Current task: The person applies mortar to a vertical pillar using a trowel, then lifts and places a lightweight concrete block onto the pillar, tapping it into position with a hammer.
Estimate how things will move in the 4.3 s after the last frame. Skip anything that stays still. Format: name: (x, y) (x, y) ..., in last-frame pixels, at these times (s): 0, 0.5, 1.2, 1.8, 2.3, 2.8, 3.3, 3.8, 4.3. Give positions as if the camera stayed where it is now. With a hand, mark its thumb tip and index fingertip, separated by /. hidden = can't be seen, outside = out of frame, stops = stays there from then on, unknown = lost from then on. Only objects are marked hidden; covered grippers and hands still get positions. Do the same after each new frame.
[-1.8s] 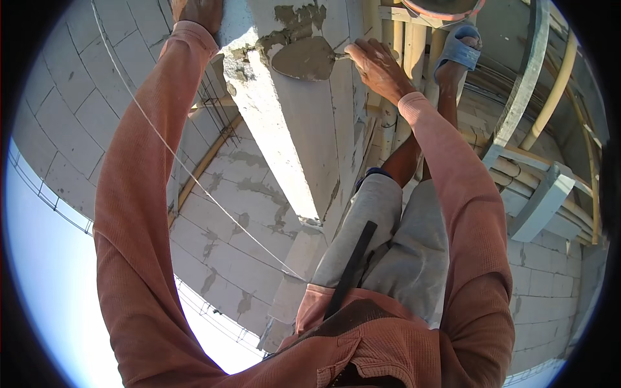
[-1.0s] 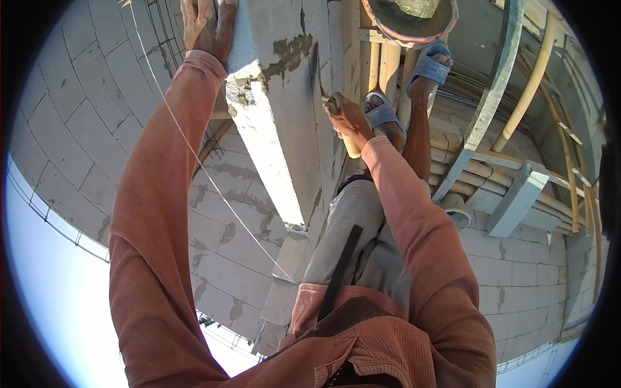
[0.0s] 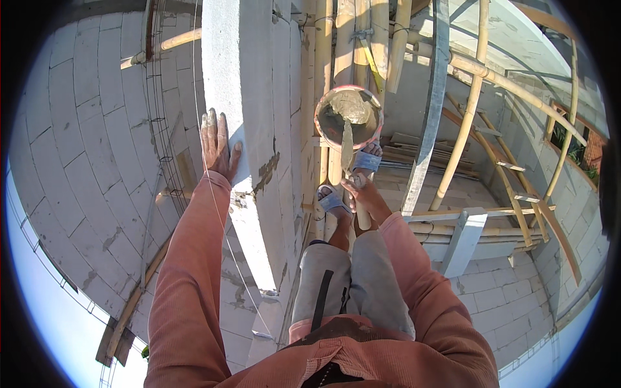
steel trowel with pale wooden handle: (347, 163) (367, 151) (365, 132) (371, 122) (349, 134) (353, 137) (367, 126) (362, 116) (360, 125)
left hand: (238, 144)/(220, 120) (245, 143)/(231, 115) (236, 143)/(229, 120) (238, 141)/(233, 117) (234, 145)/(228, 122) (234, 142)/(229, 118) (146, 221)/(160, 180) (359, 171)/(360, 173) (355, 141)/(356, 143)
right hand: (344, 184)/(349, 182) (368, 168)/(374, 167) (366, 153)/(373, 142) (367, 140)/(375, 131) (352, 147)/(353, 146) (352, 152)/(356, 151) (372, 144)/(374, 142) (375, 135)/(376, 129) (366, 148)/(370, 138)

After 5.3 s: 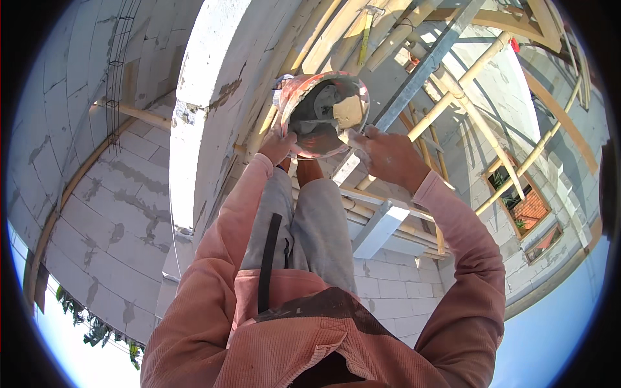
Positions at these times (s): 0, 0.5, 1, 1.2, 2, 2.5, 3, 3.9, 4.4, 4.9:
steel trowel with pale wooden handle: (332, 122) (374, 210) (316, 292) (258, 317) (164, 312) (218, 327) (234, 331) (241, 323) (226, 292) (219, 285)
orange mortar bucket: (321, 113) (259, 225) (193, 300) (150, 323) (193, 336) (229, 337) (247, 332) (257, 329) (214, 312) (210, 297)
left hand: (291, 134)/(287, 125) (271, 226)/(262, 185) (230, 286)/(180, 249) (195, 325)/(153, 282) (229, 335)/(223, 319) (257, 339)/(256, 327) (277, 341)/(279, 331) (288, 346)/(288, 341) (247, 315)/(243, 307) (237, 294)/(233, 286)
right hand: (370, 152)/(357, 132) (385, 256)/(386, 229) (333, 334)/(346, 292) (296, 377)/(304, 333) (164, 335)/(151, 309) (208, 337)/(205, 321) (226, 338)/(224, 326) (247, 328)/(240, 316) (236, 300)/(229, 287) (233, 301)/(234, 285)

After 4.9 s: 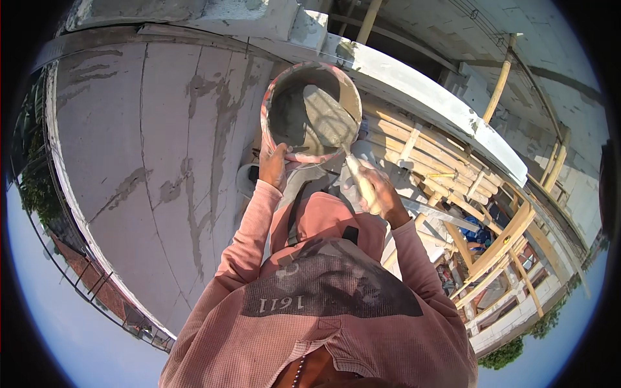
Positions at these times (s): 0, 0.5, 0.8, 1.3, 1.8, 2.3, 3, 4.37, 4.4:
steel trowel with pale wooden handle: (337, 128) (350, 80) (348, 65) (416, 82) (368, 142) (350, 143) (418, 95) (341, 140) (340, 139)
orange mortar bucket: (310, 113) (278, 133) (270, 145) (281, 141) (303, 129) (326, 121) (313, 126) (317, 119) (314, 119)
left hand: (286, 146)/(283, 132) (258, 163)/(259, 162) (248, 174)/(253, 175) (259, 170)/(261, 170) (277, 154)/(274, 136) (296, 144)/(294, 121) (285, 148)/(282, 132) (288, 141)/(285, 122) (285, 140)/(284, 122)
right hand: (365, 171)/(356, 156) (340, 110)/(351, 98) (339, 94)/(350, 76) (403, 103)/(417, 93) (369, 180)/(371, 168) (358, 181)/(350, 177) (407, 125)/(419, 112) (346, 173)/(339, 175) (349, 175)/(340, 178)

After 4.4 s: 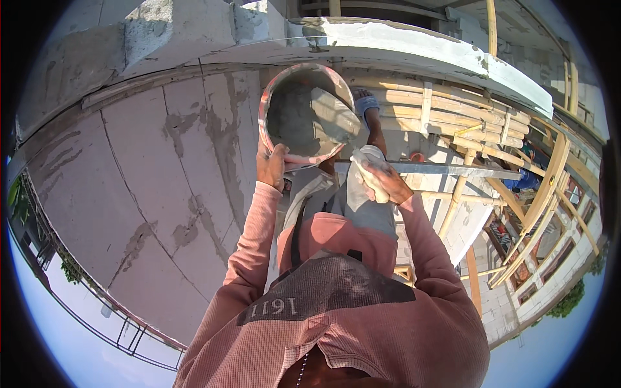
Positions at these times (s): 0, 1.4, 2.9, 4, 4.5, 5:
steel trowel with pale wooden handle: (343, 126) (398, 55) (419, 86) (339, 132) (320, 61) (307, 100)
orange mortar bucket: (307, 114) (300, 139) (316, 111) (314, 113) (294, 122) (292, 136)
left hand: (283, 147)/(276, 129) (288, 163)/(282, 156) (296, 136)/(300, 140) (296, 145)/(296, 146) (286, 148)/(279, 143) (284, 164)/(287, 165)
right hand: (365, 163)/(358, 169) (368, 74)/(382, 70) (396, 101)/(398, 93) (347, 146)/(351, 154) (305, 93)/(307, 83) (292, 128)/(299, 113)

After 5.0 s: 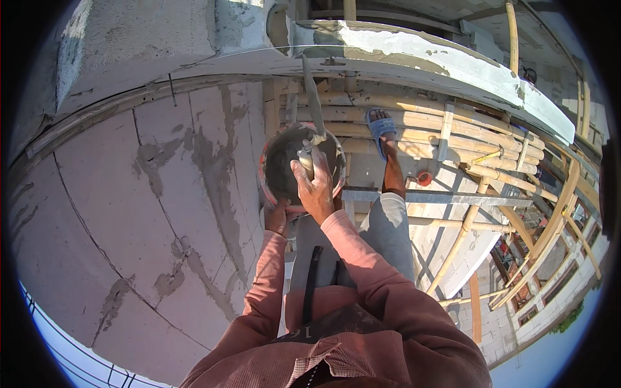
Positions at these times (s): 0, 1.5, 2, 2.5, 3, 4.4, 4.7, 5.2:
steel trowel with pale wooden handle: (315, 121) (334, 101) (269, 80) (298, 168) (354, 123) stops
orange mortar bucket: (296, 165) (298, 153) (311, 166) (306, 158) (326, 104) (335, 106) stops
left hand: (285, 198)/(288, 198) (287, 187)/(284, 181) (286, 191)/(287, 192) (291, 192)/(292, 193) (314, 130)/(314, 129) (417, 171)/(401, 148) (431, 153)/(423, 124) (449, 166)/(460, 144)
right hand: (295, 166)/(305, 145) (331, 144)/(325, 137) (238, 151)/(238, 123) (287, 211)/(296, 188) (369, 154)/(372, 162) (391, 213)/(387, 212) (385, 191)/(378, 191) (433, 190)/(428, 190)

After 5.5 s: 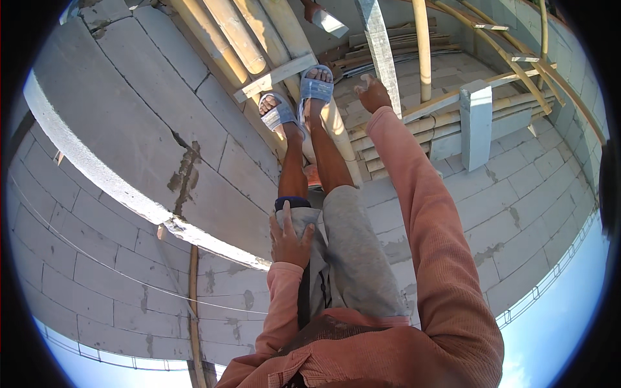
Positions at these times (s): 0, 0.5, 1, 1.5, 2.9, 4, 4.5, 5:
white cut lightweight concrete block: (330, 23) (321, 31) (339, 40) (364, 54) (199, 368) (268, 291) stops
left hand: (311, 227)/(284, 203) (297, 215)/(275, 203) (298, 211)/(278, 201) (294, 210)/(274, 189) (186, 340)/(162, 330) (287, 275)/(275, 253) (278, 262)/(271, 246) (281, 263)/(272, 249)
right hand: (357, 87)/(364, 78) (320, 45)/(342, 24) (309, 17)/(322, 0) (378, 65)/(396, 28) outside (276, 304)/(252, 311) (282, 305)/(262, 310) (284, 315)/(267, 308)

